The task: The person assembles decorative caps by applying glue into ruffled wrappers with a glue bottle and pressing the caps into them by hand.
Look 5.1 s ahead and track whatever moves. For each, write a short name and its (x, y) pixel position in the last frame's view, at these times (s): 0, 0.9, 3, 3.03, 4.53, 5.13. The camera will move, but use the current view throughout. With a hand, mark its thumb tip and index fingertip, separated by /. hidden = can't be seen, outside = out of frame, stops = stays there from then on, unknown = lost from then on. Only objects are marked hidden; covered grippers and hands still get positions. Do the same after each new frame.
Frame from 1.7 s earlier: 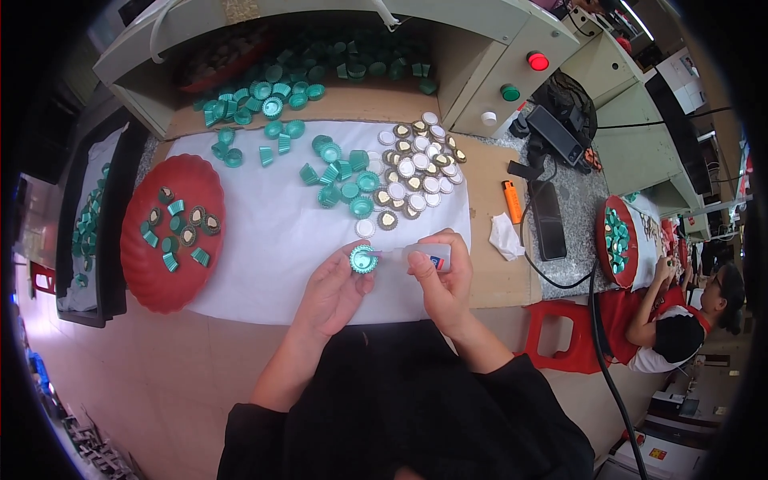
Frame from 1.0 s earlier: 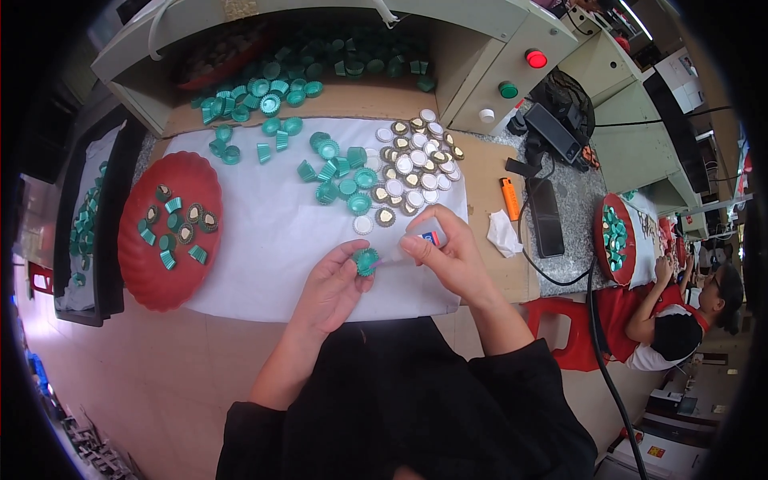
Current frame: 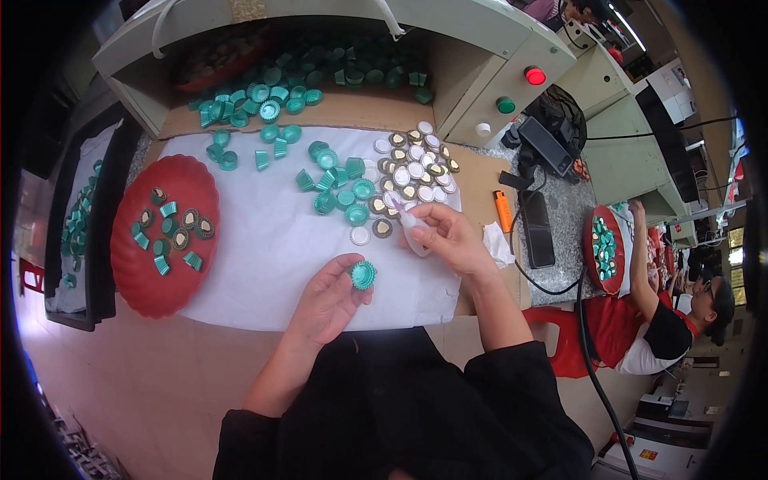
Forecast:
clear glue bottle: (414, 232) (404, 231) (403, 285) (403, 285) (399, 272) (403, 268)
round brown and gold cap: (382, 228) (385, 231) (375, 277) (375, 277) (359, 272) (363, 266)
left hand: (349, 279)/(361, 261) (363, 294)/(363, 268) (362, 284)/(368, 259) (361, 284)/(368, 258) (363, 275)/(367, 262) (361, 270)/(362, 260)
right hand: (416, 231)/(410, 218) (397, 244)/(395, 223) (373, 291)/(386, 267) (373, 291)/(386, 267) (371, 277)/(369, 273) (378, 268)/(371, 260)

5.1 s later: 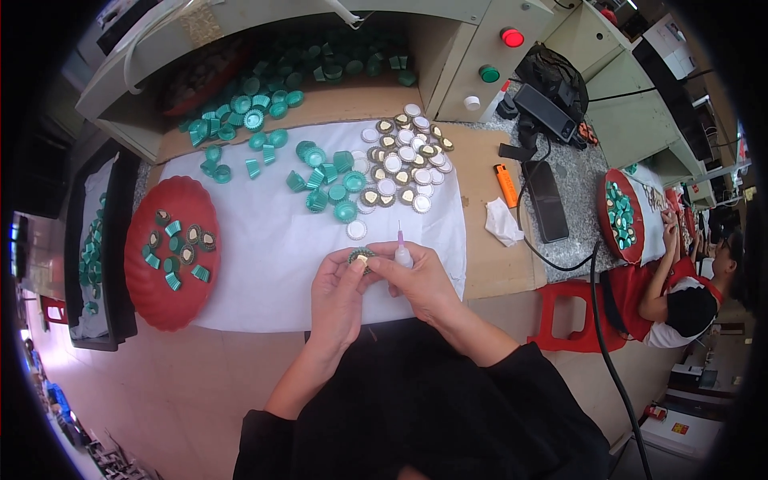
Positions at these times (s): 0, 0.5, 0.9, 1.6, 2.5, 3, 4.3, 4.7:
clear glue bottle: (403, 257) (404, 257) (400, 255) (404, 258) (403, 258) (406, 257) (404, 250) (425, 234)
teal ruffled wrapper: (359, 254) (365, 262) (363, 258) (366, 258) (360, 258) (167, 249) hidden hidden
round brown and gold cap: (361, 259) (368, 268) (365, 264) (368, 264) (362, 263) (168, 251) hidden hidden
left hand: (359, 263)/(361, 253) (365, 270)/(367, 256) (366, 265)/(365, 251) (363, 268)/(364, 252) (365, 269)/(362, 251) (183, 258)/(171, 248) (358, 281)/(348, 243) (338, 271)/(346, 238)
right hand: (376, 259)/(371, 252) (376, 266)/(373, 263) (373, 268)/(369, 262) (379, 266)/(374, 257) (377, 268)/(372, 260) (379, 269)/(378, 254) (416, 242)/(399, 231) (421, 238)/(423, 218)

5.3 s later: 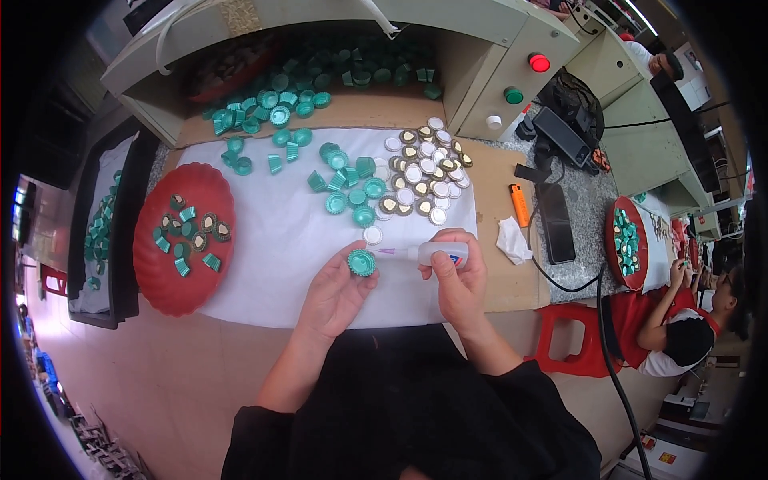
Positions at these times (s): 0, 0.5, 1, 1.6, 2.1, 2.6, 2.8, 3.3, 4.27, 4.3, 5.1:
clear glue bottle: (438, 253) (422, 272) (418, 271) (425, 268) (432, 261) (428, 258) (428, 260) (425, 245) (469, 220) (473, 217) (441, 219)
teal ruffled wrapper: (361, 262) (362, 257) (363, 259) (368, 261) (366, 263) (368, 265) (369, 266) (371, 269) stops
right hand: (437, 257)/(438, 243) (408, 283)/(427, 261) (406, 278)/(420, 259) (411, 279)/(430, 255) (426, 263)/(432, 250) (421, 259)/(426, 247) (418, 263)/(426, 250) (414, 249)/(420, 238) (459, 232)/(464, 208) (457, 229)/(468, 206) (436, 229)/(434, 218)

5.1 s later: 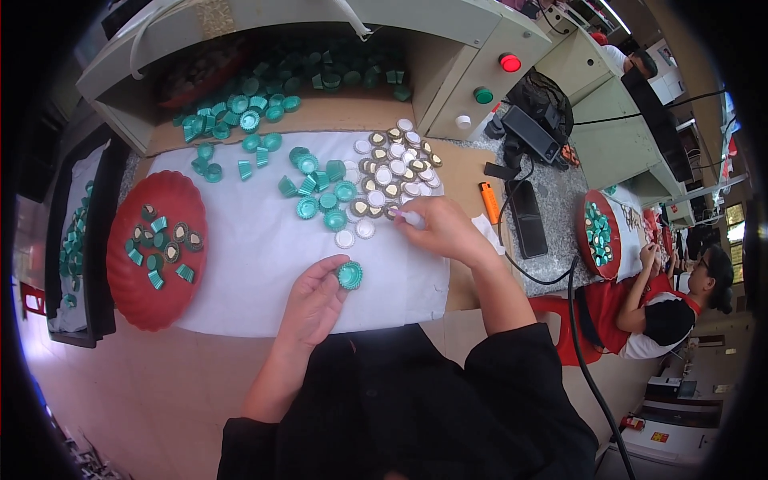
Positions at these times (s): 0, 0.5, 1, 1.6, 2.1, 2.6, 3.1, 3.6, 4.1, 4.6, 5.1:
clear glue bottle: (413, 220) (385, 230) (425, 222) (406, 252) (416, 268) (407, 281) (399, 292) (397, 290) (394, 290) (392, 291) (385, 293)
round brown and gold cap: (365, 228) (364, 225) (378, 249) (390, 251) (382, 268) (371, 274) (362, 284) stops
left hand: (334, 281)/(346, 263) (329, 284)/(343, 263) (330, 285)/(343, 266) (341, 286)/(347, 263) (348, 291)/(352, 264) (343, 288)/(349, 262) stops
right hand: (408, 230)/(406, 219) (379, 241)/(373, 223) (405, 231)/(407, 223) (394, 263)/(401, 241) (390, 285)/(382, 257) (375, 293)/(378, 259) (373, 299)/(367, 271) (368, 300)/(366, 272) (366, 301)/(365, 273) (368, 298)/(368, 273) (371, 297)/(369, 271)

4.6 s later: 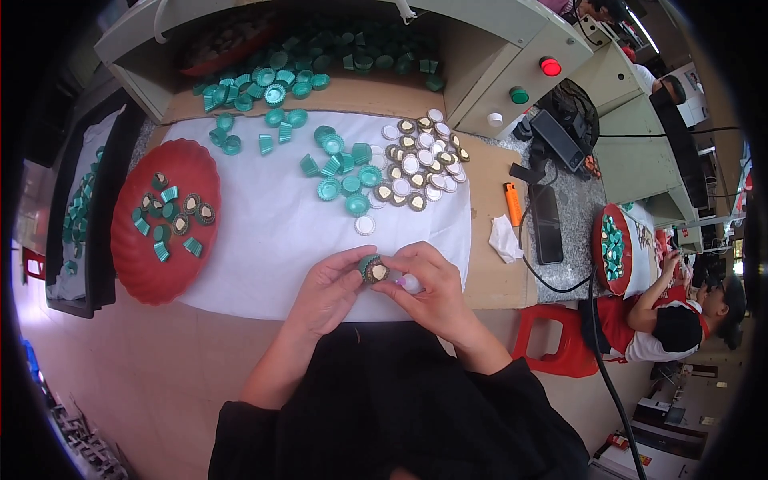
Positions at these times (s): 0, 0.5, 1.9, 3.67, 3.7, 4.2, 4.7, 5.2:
clear glue bottle: (409, 283) (402, 284) (404, 265) (409, 261) (408, 261) (419, 259) (417, 262) (401, 281)
teal ruffled wrapper: (370, 266) (367, 265) (364, 256) (370, 258) (370, 258) (178, 215) hidden hidden
round brown and gold cap: (378, 271) (374, 269) (366, 261) (371, 263) (371, 263) (179, 217) hidden hidden
teal ruffled wrapper: (356, 205) (356, 205) (356, 205) (356, 205) (356, 205) (356, 205) (351, 215) (357, 266)
left hand: (361, 276)/(375, 252) (362, 273)/(375, 248) (368, 265)/(373, 246) (376, 267)/(376, 247) (376, 269)/(375, 247) (199, 223)/(182, 207) (351, 234)/(350, 223) (361, 287)/(349, 250)
right hand: (384, 288)/(387, 262) (387, 287)/(388, 260) (378, 268)/(378, 260) (386, 269)/(381, 260) (385, 270)/(380, 261) (394, 265)/(389, 256) (416, 257)/(412, 249) (407, 273)/(392, 264)

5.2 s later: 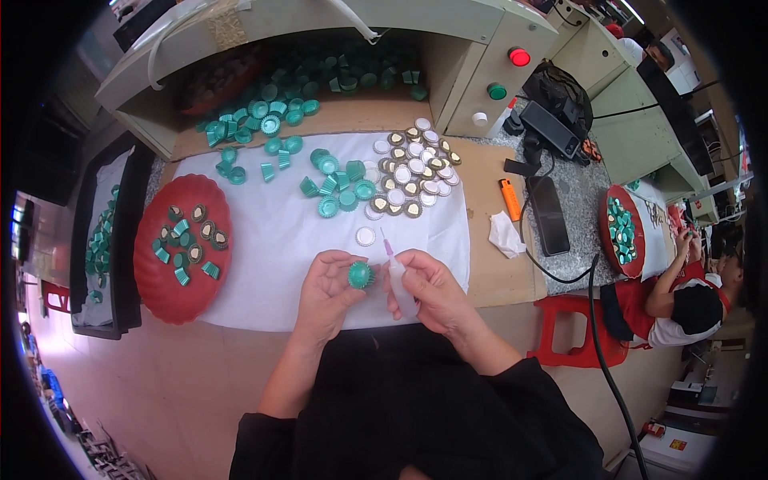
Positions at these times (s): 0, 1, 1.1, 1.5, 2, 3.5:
clear glue bottle: (401, 286) (435, 244) (428, 252) (409, 267) (407, 264) (418, 258)
teal ruffled wrapper: (359, 275) (360, 261) stops
left hand: (366, 295)/(352, 262) (341, 262)/(357, 246) (343, 261)/(359, 245) (339, 259)/(360, 246) (340, 259)/(361, 246) (342, 261)/(365, 249)
right hand: (405, 277)/(391, 270) (427, 251)/(433, 231) (414, 261)/(427, 241) (397, 279)/(411, 257) (395, 275)/(409, 253) (408, 261)/(418, 249)

